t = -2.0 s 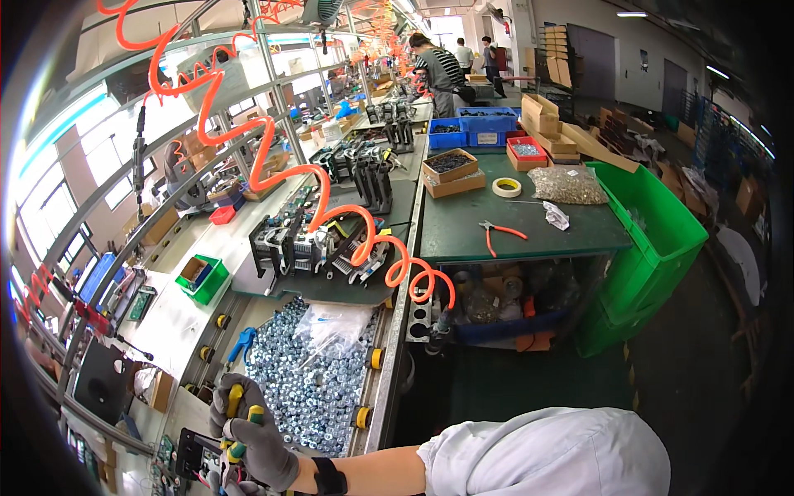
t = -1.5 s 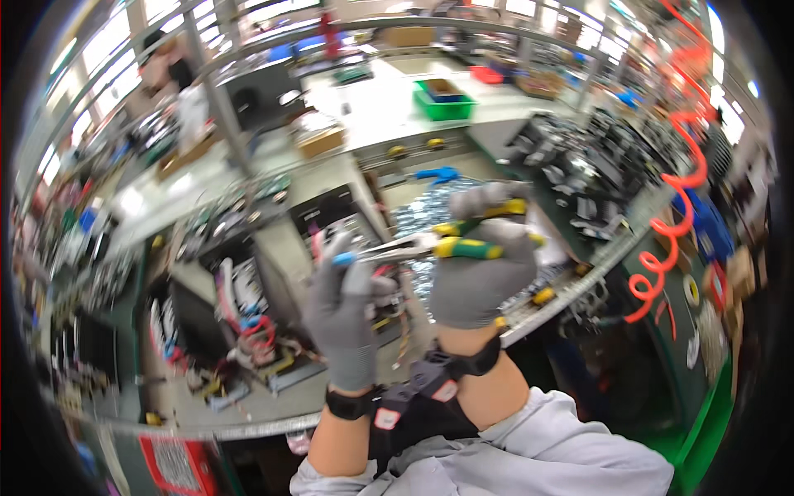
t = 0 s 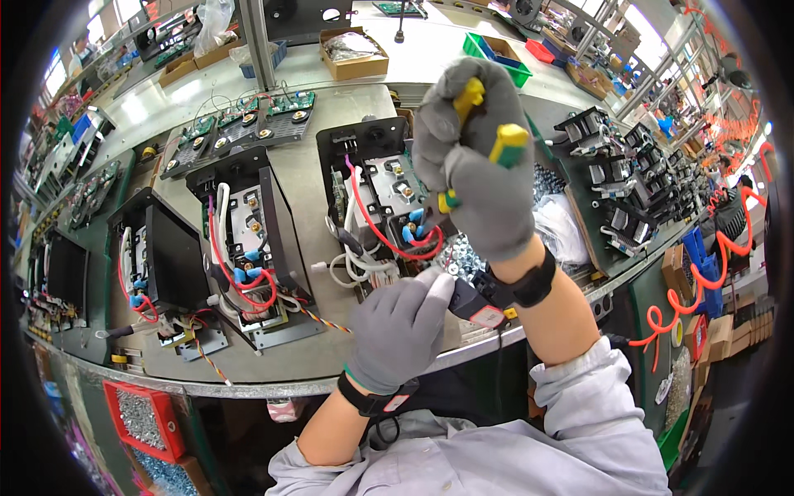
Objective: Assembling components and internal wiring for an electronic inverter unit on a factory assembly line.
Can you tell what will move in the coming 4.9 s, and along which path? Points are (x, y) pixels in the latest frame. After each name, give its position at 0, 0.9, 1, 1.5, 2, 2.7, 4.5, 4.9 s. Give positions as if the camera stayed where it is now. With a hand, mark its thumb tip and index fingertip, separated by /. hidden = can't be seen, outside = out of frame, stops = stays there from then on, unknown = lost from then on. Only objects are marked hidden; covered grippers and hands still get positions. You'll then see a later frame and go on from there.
yellow-green handled pliers: (469, 174) (395, 242) (463, 362) (684, 376) (642, 288) (646, 295) stops
grey pallet board: (292, 291) (187, 324) (170, 320) hidden hidden hidden (69, 330) (69, 330)
wired inverter unit in black chassis: (382, 211) (245, 228) (212, 243) hidden hidden hidden (65, 288) (65, 288)
wired inverter unit in black chassis: (248, 248) (181, 251) (156, 259) hidden hidden hidden hidden hidden
wired inverter unit in black chassis: (155, 267) (110, 294) (98, 295) hidden hidden hidden hidden hidden
left hand: (429, 303)/(445, 273) (346, 278)/(326, 276) (323, 283)/(295, 278) (184, 281)/(168, 273) unknown
right hand: (447, 159)/(457, 81) (423, 187)/(445, 44) (536, 345)/(610, 164) (700, 376)/(706, 380) (615, 298)/(630, 290) (534, 228)/(540, 217) (540, 223)/(541, 223) (541, 255)/(543, 251)

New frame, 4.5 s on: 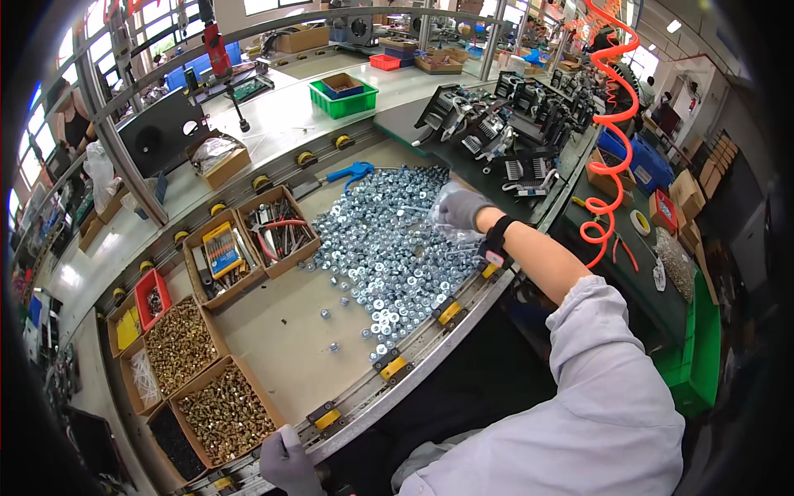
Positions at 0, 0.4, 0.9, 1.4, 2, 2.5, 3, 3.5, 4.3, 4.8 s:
bunch of white zip ties: hidden (449, 215) (438, 178) (360, 350) (299, 305) (289, 300) (313, 338) (321, 328) (326, 336) (351, 317)
left hand: (289, 431)/(291, 438) (283, 427)/(288, 440) (305, 408)/(298, 393) (356, 358)/(362, 347) (333, 363)/(349, 350) (326, 352)/(340, 364) (351, 356)/(372, 350) (340, 370)/(361, 362) (341, 365)/(353, 340) (366, 370)/(373, 348)
right hand: (446, 217)/(447, 216) (461, 243)/(462, 238) (418, 226)/(423, 233) (357, 320)/(343, 294) (339, 329)/(309, 297) (347, 361)/(303, 334) (349, 313)/(327, 283) (375, 229)/(355, 191) (343, 281)/(313, 256) (337, 286)/(327, 300)

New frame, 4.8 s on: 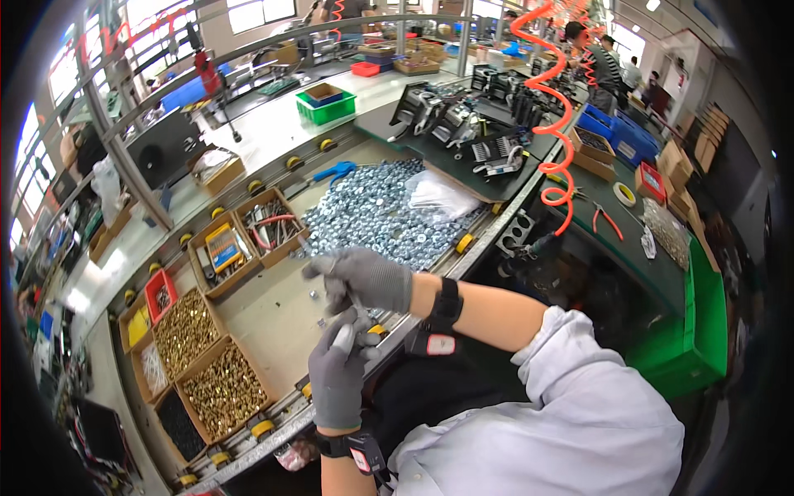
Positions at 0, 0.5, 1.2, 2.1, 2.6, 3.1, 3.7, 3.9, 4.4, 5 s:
bunch of white zip ties: (335, 285) hidden hidden hidden (436, 319) (400, 321) hidden hidden hidden hidden
green pallet board: (459, 139) (459, 139) (427, 159) (323, 292) (303, 297) stops
stack of black chassis panels with fans: (521, 105) (521, 105) (512, 128) (350, 253) (332, 268) (419, 238) (364, 229) (354, 193) (385, 189) (357, 167)
inverter module with heatsinks and yellow transformer: (496, 155) (496, 155) (463, 184) (243, 368) (220, 385) stops
inverter module with heatsinks and yellow transformer: (457, 124) (457, 124) (422, 145) (208, 292) (184, 308) stops
inverter module with heatsinks and yellow transformer: (418, 112) (418, 112) (383, 127) (181, 238) (162, 256) stops
left hand: (346, 329)/(354, 313) (302, 373)/(303, 366) (302, 372)/(302, 358) (227, 398)/(200, 386) (323, 346)/(297, 324) (416, 296)/(381, 276) (411, 337)/(385, 303) (377, 355)/(356, 327) (341, 389)/(326, 366) (341, 399)/(325, 378)
right hand: (321, 256)/(315, 272) (478, 190)/(482, 178) (428, 229)/(429, 227) (305, 215)/(312, 203) (411, 285)/(412, 280) (382, 321)/(422, 238) (398, 258)/(386, 235) (376, 211)/(367, 191) (403, 227)/(392, 201) (387, 182)/(378, 168)

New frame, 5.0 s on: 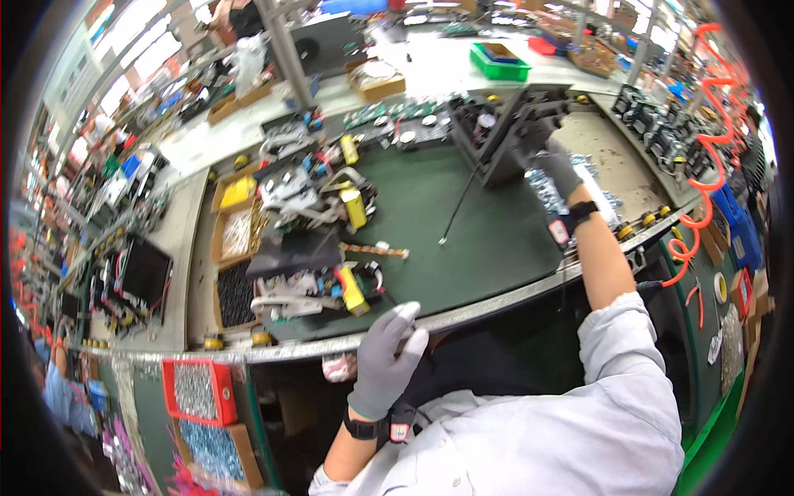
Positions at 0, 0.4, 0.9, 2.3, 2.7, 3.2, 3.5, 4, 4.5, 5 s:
bunch of white zip ties: hidden (514, 213) (461, 272) (461, 222) (428, 213) (267, 205) (277, 209) (280, 223) (277, 285) (303, 269)
inverter module with heatsinks and yellow transformer: (304, 273) (304, 273) (302, 278) (306, 248) (250, 274) (280, 264) (277, 263) (283, 264) (283, 266) (286, 258)
left hand: (417, 334)/(413, 308) (395, 323)/(398, 291) (382, 301)/(385, 276) (421, 278)/(413, 284) (344, 295)/(337, 299) (215, 291)/(216, 293) (224, 311)/(234, 299) (256, 367)/(259, 350) (289, 360)/(269, 332) (277, 302)/(270, 292)
right hand: (535, 160)/(530, 143) (512, 221)/(499, 224) (460, 284)/(451, 284) (449, 231)/(451, 226) (420, 225)/(419, 213) (277, 202)/(280, 188) (289, 218)/(292, 212) (298, 214)/(293, 212) (282, 296)/(290, 283) (297, 278)/(304, 285)

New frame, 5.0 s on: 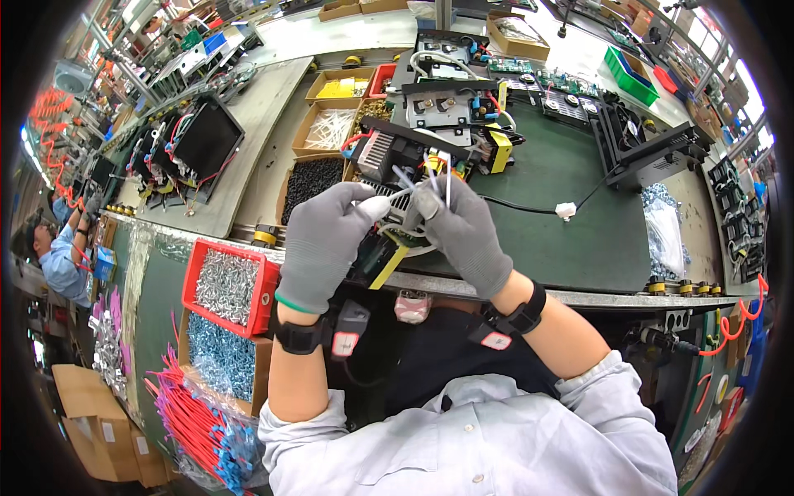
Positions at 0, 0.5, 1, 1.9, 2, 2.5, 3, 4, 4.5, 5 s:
bunch of white zip ties: (428, 186) (425, 211) (394, 211) (439, 190) (464, 184) (462, 181) (457, 179) (436, 161) (636, 138) (496, 109)
left hand: (380, 212)/(371, 199) (387, 240)/(379, 205) (386, 245)/(377, 207) (367, 224)/(361, 221) (356, 218)/(357, 218) (385, 225)/(388, 212) (385, 224)/(385, 214) (404, 225)/(398, 203) (402, 117)/(401, 93) (421, 99)/(429, 84)
right hand: (419, 193)/(419, 204) (430, 217)/(431, 216) (420, 221)/(426, 218) (416, 204)/(418, 221) (427, 196)/(423, 214) (422, 203)/(405, 194) (419, 203)/(404, 197) (392, 204)/(403, 193) (624, 144)/(613, 133) (492, 127)/(499, 139)

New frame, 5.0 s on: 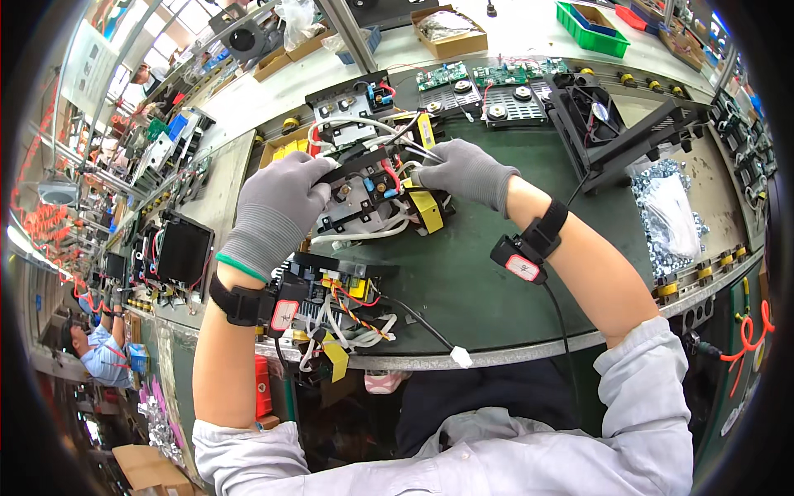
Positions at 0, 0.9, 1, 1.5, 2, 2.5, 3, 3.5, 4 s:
bunch of white zip ties: (419, 150) (621, 332) (624, 331) (619, 338) (614, 346) (603, 348) (642, 252) (652, 257) (668, 246)
inverter module with heatsinks and yellow transformer: (366, 192) (574, 243) (579, 242) (604, 232) (562, 258) (556, 255) (557, 266) stops
left hand: (318, 188)/(324, 165) (513, 360)/(505, 316) (520, 351)/(508, 306) (525, 364)/(532, 347) (554, 352)/(556, 304) (554, 355)/(528, 275) (538, 381)/(523, 343) (530, 392)/(513, 353) (520, 382)/(513, 342)
right hand: (417, 177)/(434, 181) (633, 264)/(628, 274) (637, 265)/(630, 271) (625, 295)/(621, 263) (638, 277)/(627, 286) (634, 260)/(602, 271) (613, 260)/(622, 241) (618, 267)/(628, 247) (654, 259)/(648, 234)

